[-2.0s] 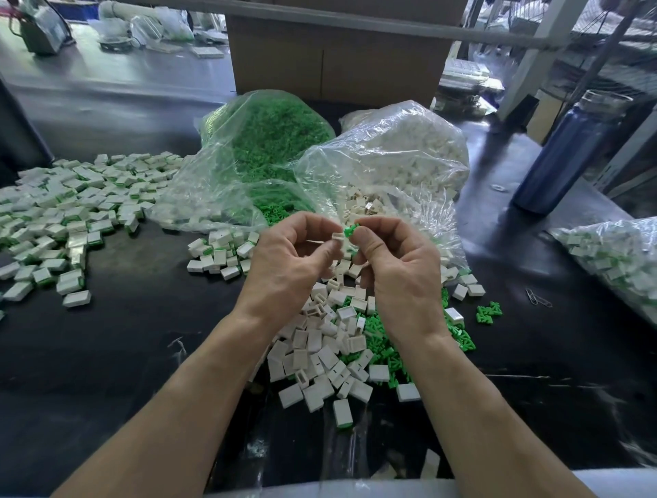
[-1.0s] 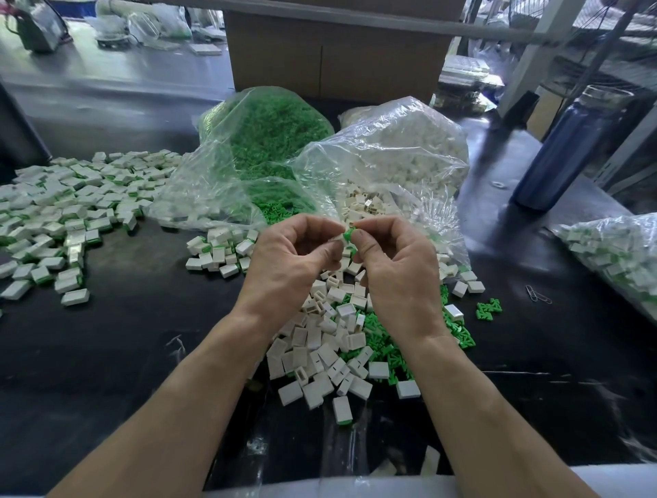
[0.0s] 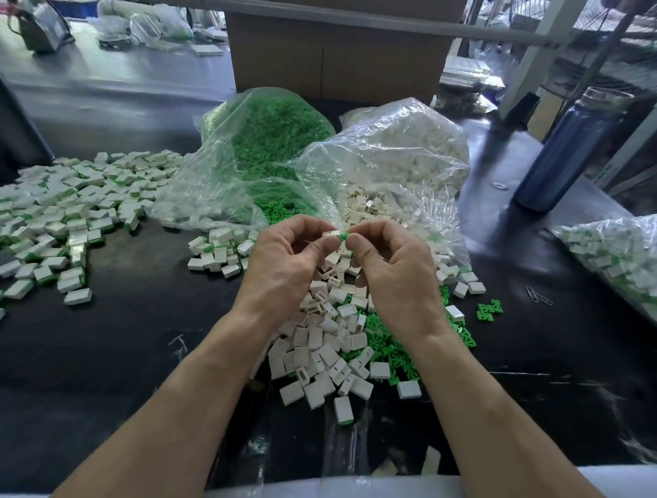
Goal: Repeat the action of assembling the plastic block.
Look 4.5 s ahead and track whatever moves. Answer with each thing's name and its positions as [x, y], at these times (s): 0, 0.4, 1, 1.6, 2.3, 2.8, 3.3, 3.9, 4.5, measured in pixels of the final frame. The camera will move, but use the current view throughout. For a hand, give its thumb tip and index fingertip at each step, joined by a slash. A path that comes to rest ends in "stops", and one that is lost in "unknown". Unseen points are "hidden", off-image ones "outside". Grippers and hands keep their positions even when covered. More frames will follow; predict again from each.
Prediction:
white plastic block shell: [333, 235] [331, 242] [329, 252] [345, 235] [371, 248] [371, 247] [371, 248] [366, 247] [365, 247]
green plastic insert: [344, 236] [341, 242] [339, 251] [355, 234] [379, 246] [379, 245] [378, 245] [373, 243] hidden
left hand: [336, 238]/[337, 236] [328, 244]/[334, 241] [328, 254]/[334, 249] [348, 239]/[348, 235] [373, 256]/[374, 252] [372, 255]/[372, 250] [371, 254]/[373, 251] [365, 251]/[369, 248] [364, 253]/[367, 251]
right hand: [351, 239]/[349, 238] [345, 248]/[344, 247] [342, 258]/[341, 260] [378, 212]/[337, 254] [381, 227]/[341, 234] [381, 226]/[340, 239] [385, 228]/[342, 235] [381, 226]/[339, 232] [378, 224]/[336, 229]

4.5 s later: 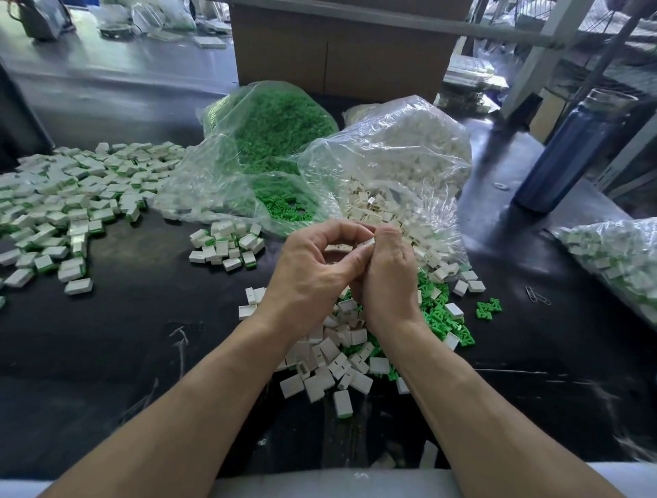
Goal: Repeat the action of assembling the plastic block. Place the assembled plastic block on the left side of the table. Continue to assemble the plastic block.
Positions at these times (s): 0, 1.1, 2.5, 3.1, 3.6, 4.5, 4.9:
white plastic block shell: [369, 242] hidden [172, 273] stops
green plastic insert: hidden hidden hidden hidden [348, 236] [361, 228] [353, 235]
left hand: [367, 249]/[369, 247] [224, 193]/[222, 198] [324, 271]/[324, 270] [325, 262]/[321, 265] [342, 243]/[338, 233] [342, 239]/[342, 232] [346, 245]/[346, 238]
right hand: [381, 220]/[339, 224] [354, 241]/[357, 262] [375, 318]/[368, 287] [365, 257]/[362, 260] [354, 241]/[353, 239] [370, 224]/[370, 222] [361, 229]/[358, 228]

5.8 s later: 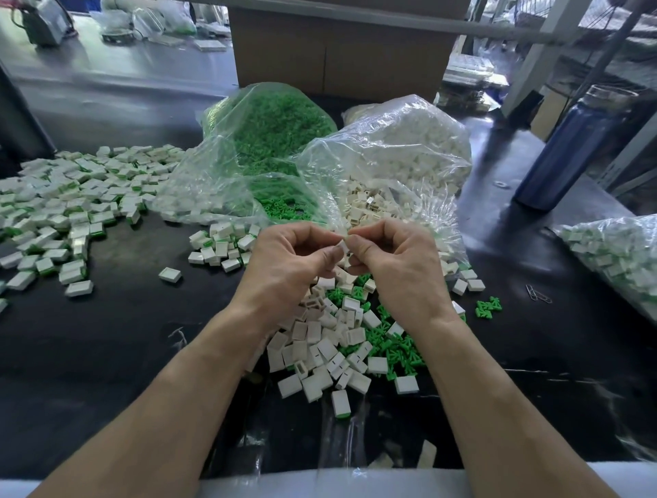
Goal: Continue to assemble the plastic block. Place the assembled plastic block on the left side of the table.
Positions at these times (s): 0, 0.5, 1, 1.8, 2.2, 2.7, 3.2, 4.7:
white plastic block shell: [342, 246] [348, 236] [365, 245] [365, 240] [364, 240] hidden hidden hidden
green plastic insert: [346, 240] [356, 232] [370, 242] [369, 236] [372, 237] hidden hidden hidden
left hand: [342, 250]/[342, 245] [350, 238]/[347, 233] [369, 249]/[368, 245] [364, 246]/[363, 245] [364, 246]/[364, 243] [323, 239]/[320, 236] [245, 243]/[243, 238] [319, 247]/[320, 238]
right hand: [350, 239]/[349, 240] [381, 210]/[344, 250] [373, 216]/[332, 235] [376, 224]/[337, 231] [377, 212]/[332, 229] [371, 218]/[352, 249] [365, 229]/[355, 262] [355, 266]/[371, 274]

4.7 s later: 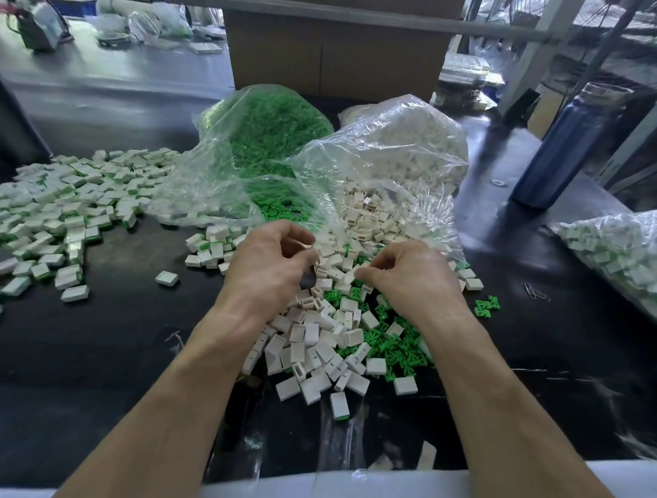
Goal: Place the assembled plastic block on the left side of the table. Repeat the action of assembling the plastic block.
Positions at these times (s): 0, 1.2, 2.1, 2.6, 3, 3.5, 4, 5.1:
white plastic block shell: [312, 249] [325, 236] [331, 241] [333, 241] [332, 243] [331, 240] [345, 240] [362, 246]
green plastic insert: hidden [347, 235] [341, 243] [340, 242] [338, 242] [345, 240] [354, 238] [366, 242]
left hand: [316, 248]/[316, 239] [328, 241]/[336, 222] [336, 246]/[335, 235] [340, 248]/[334, 242] [337, 251]/[336, 249] [332, 253]/[336, 252] [349, 245]/[347, 242] [365, 251]/[364, 250]
right hand: [353, 267]/[369, 275] [348, 238]/[344, 229] [349, 240]/[339, 233] [344, 236]/[345, 228] [345, 239]/[341, 230] [340, 242]/[334, 236] [381, 209]/[344, 244] [364, 222]/[325, 234]

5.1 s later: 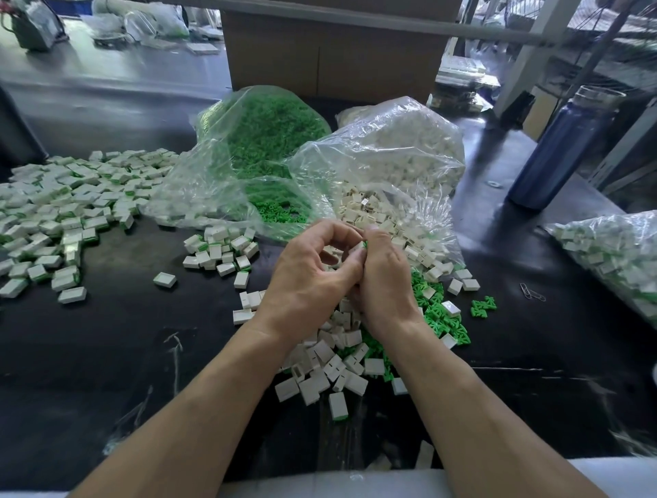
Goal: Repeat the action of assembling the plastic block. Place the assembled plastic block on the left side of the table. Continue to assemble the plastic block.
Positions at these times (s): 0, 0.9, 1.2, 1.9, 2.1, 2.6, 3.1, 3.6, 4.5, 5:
left hand: [363, 252]/[362, 251] [362, 251]/[362, 251] [363, 250]/[362, 248] [262, 242]/[259, 239] [241, 237]/[240, 233] [262, 235]/[251, 236] [308, 266]/[337, 256] [308, 266]/[324, 260] [329, 243]/[326, 228] [330, 245]/[325, 232]
right hand: [363, 223]/[324, 235] [365, 226]/[325, 235] [375, 210]/[328, 234] [362, 232]/[360, 272] [360, 238]/[364, 274] [360, 243]/[362, 274] [363, 268]/[366, 274] [357, 272]/[362, 272] [353, 236]/[354, 226] [347, 237]/[347, 226]

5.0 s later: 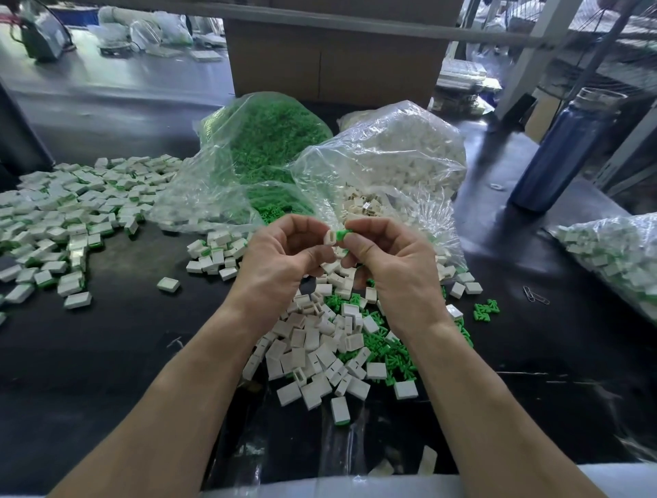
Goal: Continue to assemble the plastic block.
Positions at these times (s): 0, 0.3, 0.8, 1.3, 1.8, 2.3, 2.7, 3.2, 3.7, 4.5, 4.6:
white plastic block shell: [330, 237] [330, 240] [332, 240] [340, 243] [336, 246] [334, 246] [333, 255] [335, 258] [334, 251] [334, 249] [335, 246]
green plastic insert: [342, 235] [344, 232] [344, 236] [349, 237] [342, 242] [338, 244] [339, 253] hidden hidden hidden hidden
left hand: [331, 250]/[326, 237] [334, 251]/[326, 237] [335, 250]/[334, 232] [345, 254]/[345, 238] [337, 251]/[337, 251] [337, 254]/[334, 252] [335, 263]/[335, 265] [335, 265]/[336, 267] [335, 257]/[336, 258] stops
right hand: [348, 241]/[349, 230] [352, 238]/[352, 227] [352, 240]/[351, 229] [355, 241]/[353, 232] [347, 243]/[350, 242] [343, 246]/[347, 247] [342, 258]/[347, 257] [338, 261]/[342, 261] [340, 250]/[345, 246] stops

